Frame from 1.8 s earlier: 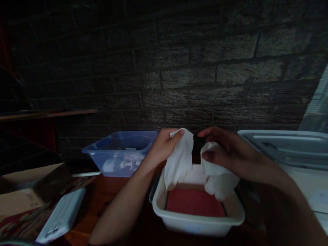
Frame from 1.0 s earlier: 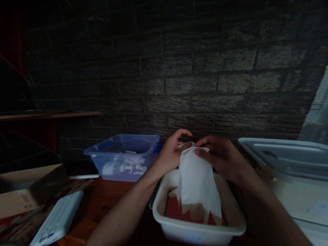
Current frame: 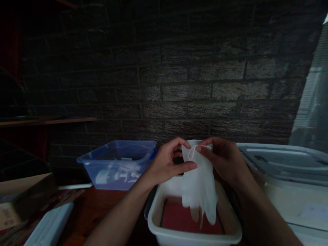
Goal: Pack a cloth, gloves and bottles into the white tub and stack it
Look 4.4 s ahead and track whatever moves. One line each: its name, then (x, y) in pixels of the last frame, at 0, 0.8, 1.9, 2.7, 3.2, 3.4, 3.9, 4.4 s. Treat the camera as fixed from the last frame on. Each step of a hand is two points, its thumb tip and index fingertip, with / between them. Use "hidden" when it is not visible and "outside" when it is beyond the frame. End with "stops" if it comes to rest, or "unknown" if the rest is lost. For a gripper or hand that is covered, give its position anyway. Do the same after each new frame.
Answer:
pair of white disposable gloves: (199, 182) (181, 177) (192, 176) (185, 170) (193, 178) (194, 183) (194, 183) (189, 182)
left hand: (197, 167)/(191, 150) (182, 147)/(184, 149) (181, 143)/(178, 141) (180, 140)/(182, 137) (190, 151)/(187, 139) (194, 162)/(193, 156) (185, 162)/(190, 163) (189, 152)/(189, 157)
right hand: (197, 150)/(199, 149) (192, 151)/(195, 159) (202, 141)/(200, 140) (198, 145)/(198, 141) (197, 148)/(196, 144) (191, 154)/(189, 151) (190, 154)/(188, 149) (192, 156)/(190, 145)

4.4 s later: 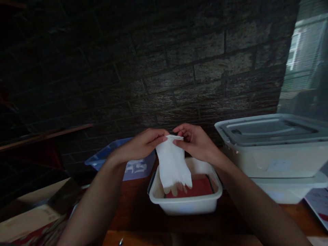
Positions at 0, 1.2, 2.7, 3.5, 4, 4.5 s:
pair of white disposable gloves: (173, 164) (160, 158) (173, 162) (182, 161) (176, 166) (177, 168)
left hand: (169, 139)/(172, 144) (155, 124)/(156, 127) (168, 126)/(170, 133) (162, 129)/(161, 137) (154, 148)/(153, 153) (152, 149)/(150, 153)
right hand: (173, 142)/(172, 133) (180, 176)/(180, 167) (176, 169)/(177, 167) (184, 163)/(183, 159) (191, 170)/(187, 167) unknown

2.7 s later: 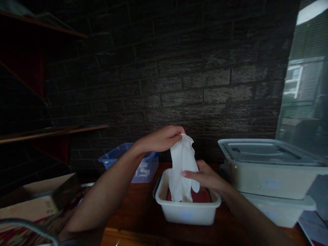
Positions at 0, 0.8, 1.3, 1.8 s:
pair of white disposable gloves: (182, 167) (188, 168) (183, 172) (183, 174)
left hand: (183, 137)/(184, 143) (174, 138)/(172, 145) (166, 154)/(163, 159) (163, 154)/(161, 158)
right hand: (183, 174)/(183, 174) (190, 170)/(188, 167) (196, 177)/(191, 175) unknown

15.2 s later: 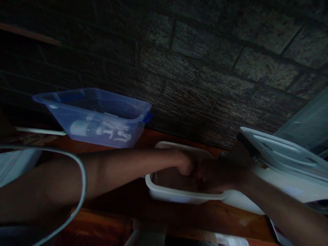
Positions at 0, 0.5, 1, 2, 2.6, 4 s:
right hand: (204, 187)/(200, 189) (203, 187)/(198, 185) (198, 189)/(197, 187) (190, 168)/(194, 175) (205, 159)/(202, 150) (202, 162)/(199, 156)

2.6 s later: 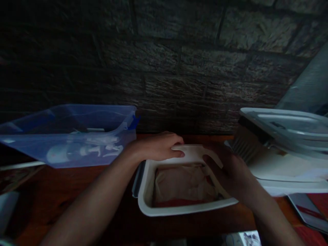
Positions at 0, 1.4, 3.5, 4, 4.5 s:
white bottle with teal label: hidden (67, 143) (93, 126) (89, 99) (126, 40)
left hand: (183, 152)/(186, 148) (182, 140)/(186, 138) (95, 125)/(93, 121) (79, 90)/(82, 89) (158, 92)/(148, 81)
right hand: (207, 156)/(202, 146) (205, 160)/(201, 152) (101, 127)/(107, 126) (98, 81)/(104, 80) outside

